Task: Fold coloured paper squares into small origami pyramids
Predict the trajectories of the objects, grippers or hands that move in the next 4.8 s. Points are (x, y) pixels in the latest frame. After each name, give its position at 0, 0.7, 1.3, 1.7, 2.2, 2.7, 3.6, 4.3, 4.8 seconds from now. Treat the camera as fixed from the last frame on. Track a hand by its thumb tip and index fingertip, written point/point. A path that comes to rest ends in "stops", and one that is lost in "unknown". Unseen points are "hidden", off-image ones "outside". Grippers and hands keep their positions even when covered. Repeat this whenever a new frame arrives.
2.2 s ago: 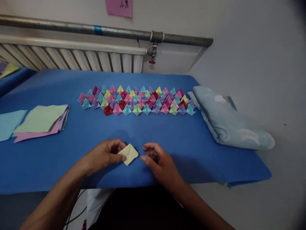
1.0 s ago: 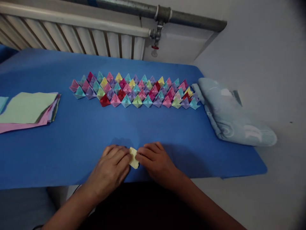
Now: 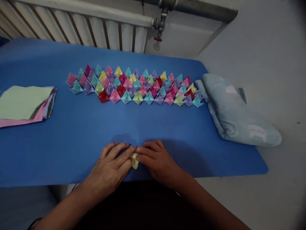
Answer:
yellow folded origami paper: (135, 159) (135, 157) (135, 157) (134, 155) stops
left hand: (128, 161)/(134, 159) (126, 163)/(134, 159) (127, 162)/(135, 155) (128, 161)/(134, 154) (130, 157)/(130, 157) (129, 153)/(126, 157) (124, 163)/(137, 157) (116, 173)/(127, 161) (129, 160)/(133, 154)
right hand: (140, 159)/(135, 158) (145, 157)/(137, 155) (142, 158)/(138, 156) (140, 154)/(138, 156) (139, 153)/(139, 156) (139, 151)/(141, 154) (142, 151)/(142, 150) stops

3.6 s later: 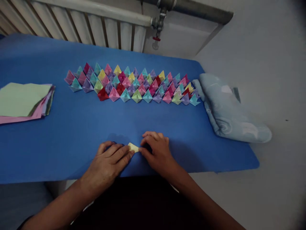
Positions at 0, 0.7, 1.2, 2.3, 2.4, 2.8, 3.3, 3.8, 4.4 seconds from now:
yellow folded origami paper: (133, 148) (131, 149) (133, 149) (132, 140) (134, 139) (134, 138) (134, 142) (131, 143) (136, 149)
left hand: (123, 159)/(136, 153) (116, 168)/(126, 157) (129, 155)/(132, 150) (131, 141)/(132, 139) (132, 142)/(134, 137) (132, 139)/(134, 136) (134, 141)/(133, 139) (133, 150)/(127, 137) (137, 153)/(133, 159)
right hand: (141, 147)/(141, 146) (142, 147)/(141, 146) (142, 147)/(141, 146) (140, 144)/(141, 143) (136, 144)/(137, 142) (137, 140)/(133, 139) (141, 141)/(133, 140) (142, 149)/(134, 140) (136, 146)/(137, 150)

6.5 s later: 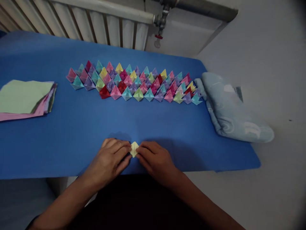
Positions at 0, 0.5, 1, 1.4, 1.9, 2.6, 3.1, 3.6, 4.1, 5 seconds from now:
yellow folded origami paper: (134, 149) (135, 149) (134, 149) (135, 149) (134, 149) (134, 150) (135, 150) (134, 148) (138, 144) (139, 144)
left hand: (130, 154)/(133, 150) (129, 152)/(133, 151) (131, 147)/(131, 148) (131, 145)/(129, 148) (131, 144)/(125, 147) (128, 145)/(120, 147) (131, 143)/(137, 142) (130, 148)/(131, 146) (137, 147)/(136, 142) (133, 144)/(136, 145)
right hand: (138, 154)/(136, 153) (141, 151)/(138, 154) (141, 147)/(139, 150) (140, 146)/(139, 149) (137, 146)/(141, 149) (137, 146)/(139, 145) (141, 148)/(143, 145) (142, 150)/(144, 142) (140, 146)/(139, 146) (144, 143)/(139, 145)

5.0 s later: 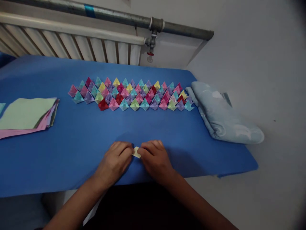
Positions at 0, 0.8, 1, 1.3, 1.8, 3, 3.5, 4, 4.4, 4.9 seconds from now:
left hand: (131, 152)/(134, 153) (132, 161)/(136, 158) (132, 160)/(137, 157) (133, 158)/(135, 157) (134, 154)/(135, 158) (132, 154)/(127, 157) (133, 154)/(123, 154) stops
right hand: (142, 151)/(137, 153) (144, 159)/(139, 157) (145, 158)/(141, 159) (144, 157)/(141, 158) (143, 152)/(142, 156) (137, 152)/(143, 155) (142, 153)/(143, 154) (140, 153)/(142, 153) (138, 153)/(141, 152) (145, 153)/(144, 151)

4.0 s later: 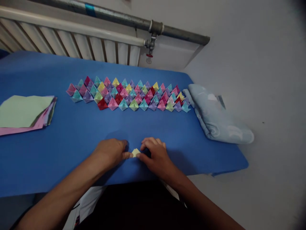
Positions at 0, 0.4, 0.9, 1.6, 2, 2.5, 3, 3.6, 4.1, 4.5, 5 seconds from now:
yellow folded origami paper: (136, 153) (135, 153) (136, 151) (136, 153) (136, 156) (123, 122) (121, 116) stops
left hand: (132, 153)/(123, 152) (131, 153)/(122, 153) (131, 153)/(122, 153) (129, 154)/(121, 153) (127, 156)/(126, 155) (116, 114)/(118, 114) (114, 112)/(117, 113) (120, 116)/(120, 117) (119, 115)/(119, 117) (117, 114)/(117, 117) (111, 112)/(116, 115)
right hand: (139, 152)/(141, 152) (137, 152)/(140, 151) (144, 152)/(143, 150) (139, 153)/(139, 151) (138, 156)/(139, 157) (125, 122)/(126, 123) (128, 116)/(125, 113) (123, 118)/(121, 118) (123, 118)/(120, 118) (124, 116)/(122, 119) (126, 115)/(125, 118)

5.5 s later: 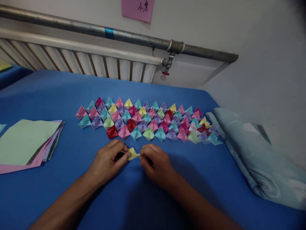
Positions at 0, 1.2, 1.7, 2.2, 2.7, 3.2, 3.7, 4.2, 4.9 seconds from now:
yellow folded origami paper: (132, 154) (133, 166) (132, 166) (136, 164) (131, 161) (133, 169) (133, 165) (133, 164) (134, 162)
left hand: (129, 152)/(129, 154) (129, 160)/(133, 160) (128, 160)/(129, 163) (129, 157)/(128, 161) (127, 160)/(136, 153) (129, 163)/(135, 162) (131, 158)/(133, 161) stops
right hand: (142, 156)/(140, 160) (137, 161)/(134, 161) (135, 158)/(135, 162) (138, 159)/(137, 158) (142, 161)/(134, 160) (142, 162)/(137, 165) (139, 164)/(136, 157) (138, 160)/(132, 154) (138, 157)/(133, 149)

